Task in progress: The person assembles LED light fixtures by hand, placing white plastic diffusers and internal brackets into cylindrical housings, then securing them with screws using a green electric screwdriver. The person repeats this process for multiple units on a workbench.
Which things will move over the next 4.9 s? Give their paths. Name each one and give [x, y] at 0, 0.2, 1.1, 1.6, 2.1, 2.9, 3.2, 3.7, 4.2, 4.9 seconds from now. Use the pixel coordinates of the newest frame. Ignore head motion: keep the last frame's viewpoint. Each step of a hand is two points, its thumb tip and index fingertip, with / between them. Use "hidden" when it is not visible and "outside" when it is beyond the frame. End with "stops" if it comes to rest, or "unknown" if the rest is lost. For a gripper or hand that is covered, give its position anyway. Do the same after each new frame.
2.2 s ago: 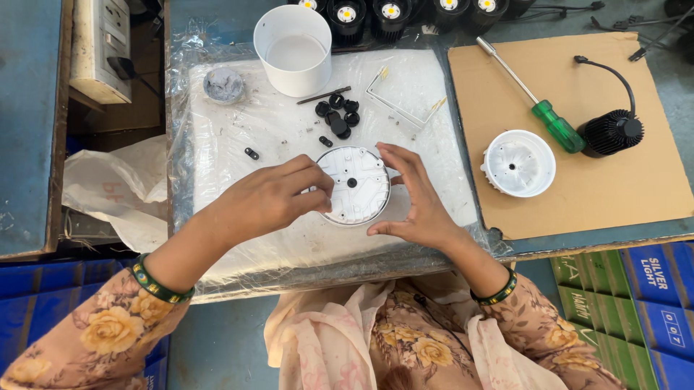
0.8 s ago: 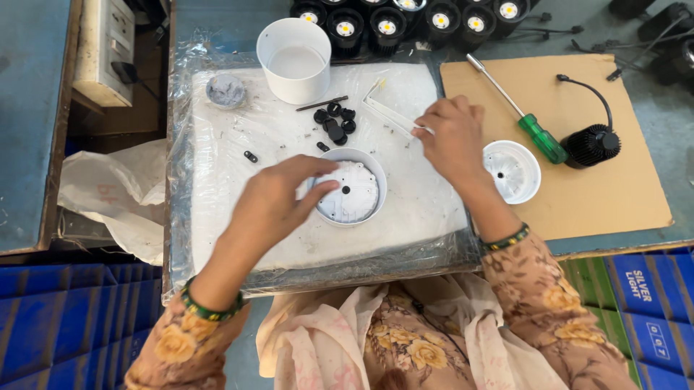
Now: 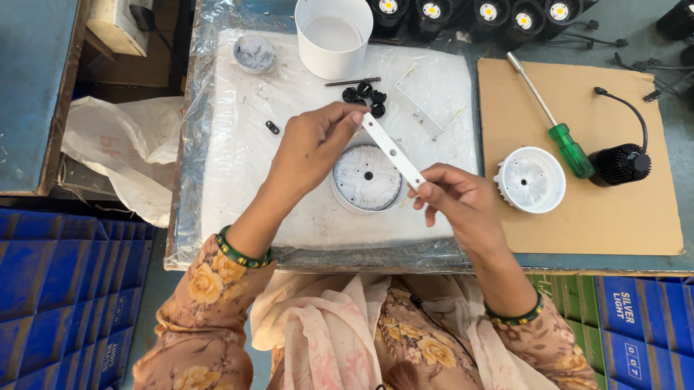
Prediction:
white metal bracket with holes: [393, 152] [383, 155] [380, 149] [374, 150] [376, 146] [377, 160] [375, 161] [370, 168] [369, 170] [363, 171]
left hand: [357, 117]/[364, 114] [352, 119]/[363, 118] [356, 116]/[363, 112] [352, 116]/[362, 114] [358, 124]/[360, 113] [358, 137]/[364, 124] [347, 124]/[360, 126] [348, 135]/[355, 130] [347, 140]/[353, 134] [352, 150]/[347, 138]
right hand: [423, 188]/[414, 188] [405, 189]/[400, 191] [409, 180]/[403, 183] [398, 189]/[400, 184] [400, 183]/[406, 184] [396, 201]/[406, 183] [391, 208]/[393, 186] [383, 213]/[389, 191] [382, 214]/[389, 197] [370, 216]/[376, 204]

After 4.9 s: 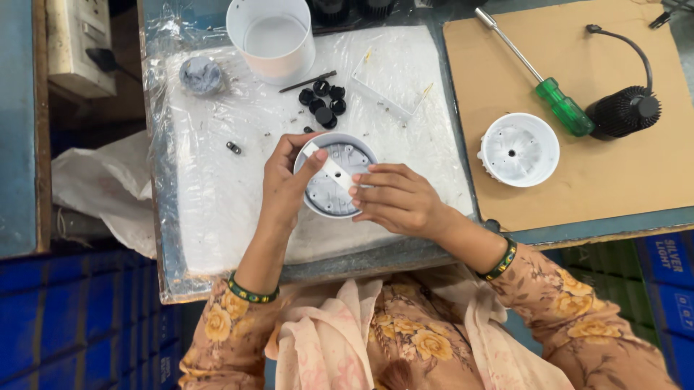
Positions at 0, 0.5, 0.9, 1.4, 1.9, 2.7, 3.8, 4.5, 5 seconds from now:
white cylindrical housing: [336, 175] [338, 169] [363, 196] [369, 193] [363, 193] [309, 113] [367, 191] stops
white metal bracket with holes: [336, 173] [339, 167] [341, 154] [369, 157] [365, 159] hidden hidden hidden hidden
left hand: [324, 151]/[320, 139] [317, 141]/[312, 125] [372, 247]/[342, 176] [394, 235]/[353, 165] [386, 223]/[350, 166] [276, 102]/[272, 56] [376, 238]/[383, 158] [381, 232]/[388, 158] [385, 231]/[384, 153]
right hand: [355, 216]/[358, 203] [375, 197]/[379, 171] [373, 165]/[373, 161] [394, 158]/[393, 162] [385, 162]/[385, 166] [364, 238]/[338, 183] [420, 129]/[420, 123] [409, 168]/[408, 166] [402, 168]/[402, 161]

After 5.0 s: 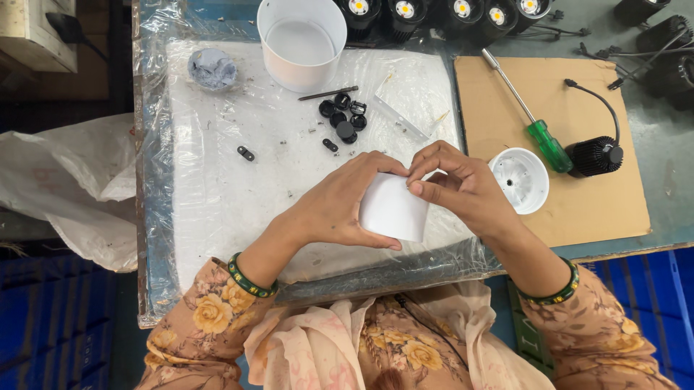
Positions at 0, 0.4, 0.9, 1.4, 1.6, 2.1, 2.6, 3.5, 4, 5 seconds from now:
white cylindrical housing: [394, 207] [391, 207] [393, 197] [394, 193] [393, 194] [392, 196] [393, 196] [400, 196] [403, 201] [399, 195]
green electric screwdriver: hidden outside outside [559, 71] [651, 113] [592, 147] [579, 143] [554, 129] [552, 136] [581, 81]
small metal screw: [409, 183] [407, 179] [407, 174] [407, 168] [408, 168] [407, 168] [409, 166] [410, 170] [416, 177] [409, 173]
left hand: [397, 250]/[402, 173] [394, 242]/[401, 180] [395, 230]/[398, 175] [397, 221]/[398, 167] [397, 222]/[398, 168] [397, 225]/[396, 169] [399, 227]/[399, 168] [408, 231]/[407, 160] [413, 236]/[410, 166] [404, 233]/[406, 157]
right hand: [415, 189]/[414, 182] [415, 182]/[418, 166] outside unknown

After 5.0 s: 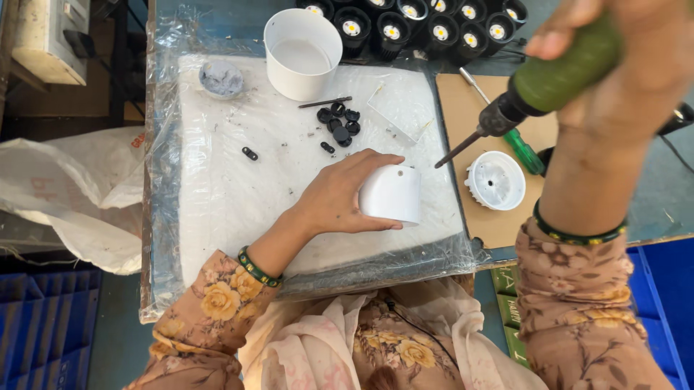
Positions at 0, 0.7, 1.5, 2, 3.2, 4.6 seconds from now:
white cylindrical housing: [391, 194] [388, 181] [386, 214] [384, 217] [395, 239] [407, 234]
green electric screwdriver: [542, 85] hidden hidden [462, 61] stops
left hand: [397, 229]/[397, 159] [355, 211]/[359, 131] [382, 260]/[390, 177] [384, 260]/[389, 180] [380, 280]/[401, 225] [400, 273]/[416, 220]
right hand: outside [398, 220]/[420, 166] [376, 237]/[405, 175] [377, 243]/[391, 184] [393, 157]/[390, 146] [373, 143]/[373, 136]

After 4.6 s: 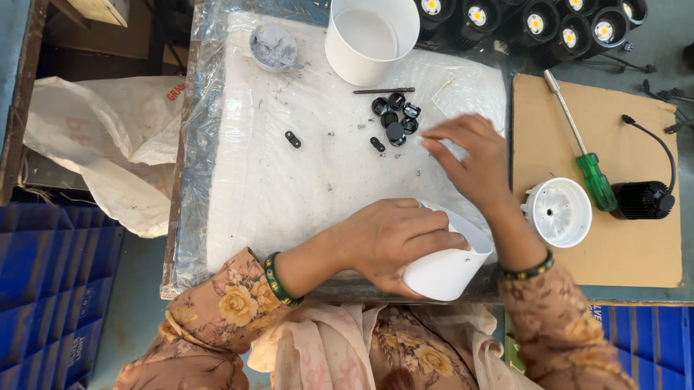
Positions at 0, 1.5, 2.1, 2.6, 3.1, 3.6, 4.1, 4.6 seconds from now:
white cylindrical housing: [447, 256] [433, 230] [430, 230] [432, 229] [432, 226] [432, 227] [431, 221] [439, 225]
small metal screw: hidden [455, 214] [446, 211] [447, 209] [446, 205] [450, 206] [444, 200] [455, 204]
left hand: [429, 294]/[461, 244] [430, 265]/[441, 195] [429, 266]/[441, 198] [431, 266]/[440, 194] [432, 263]/[442, 191] [432, 264]/[441, 192] [427, 257]/[438, 189] [434, 260]/[445, 194]
right hand: [425, 142]/[426, 134] [466, 218]/[463, 211] [458, 215]/[455, 209] [453, 212]/[456, 203] [453, 208]/[460, 198] [469, 202]/[459, 187] unknown

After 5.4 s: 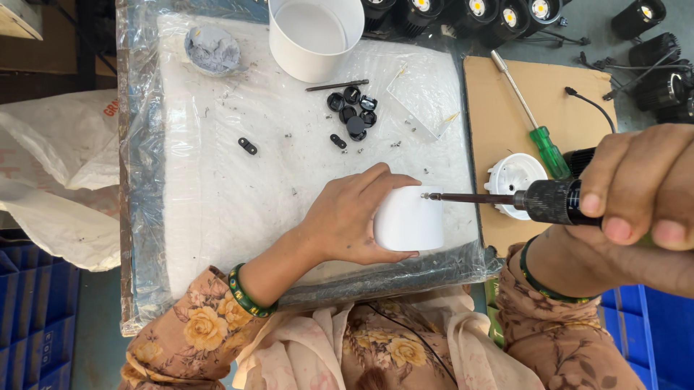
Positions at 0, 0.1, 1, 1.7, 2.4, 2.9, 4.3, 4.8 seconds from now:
white cylindrical housing: [410, 219] [410, 218] [412, 217] [412, 215] [407, 215] [406, 237] [331, 169] outside
green electric screwdriver: [580, 203] [574, 202] [543, 191] [533, 179] [621, 112] [550, 23] stops
small metal screw: [426, 196] [426, 195] [427, 193] [425, 191] [419, 192] [421, 221] hidden hidden
left hand: [411, 255]/[413, 185] [412, 255]/[413, 184] [414, 255]/[415, 183] [418, 252]/[415, 179] [407, 251]/[410, 184] [400, 274]/[415, 206] [288, 158]/[307, 131] outside
right hand: outside/[673, 240] outside/[672, 240] [627, 230]/[649, 227] [627, 194]/[632, 204] [662, 74]/[652, 61] [500, 143]/[487, 127] [434, 209]/[419, 205] [418, 209]/[413, 205]

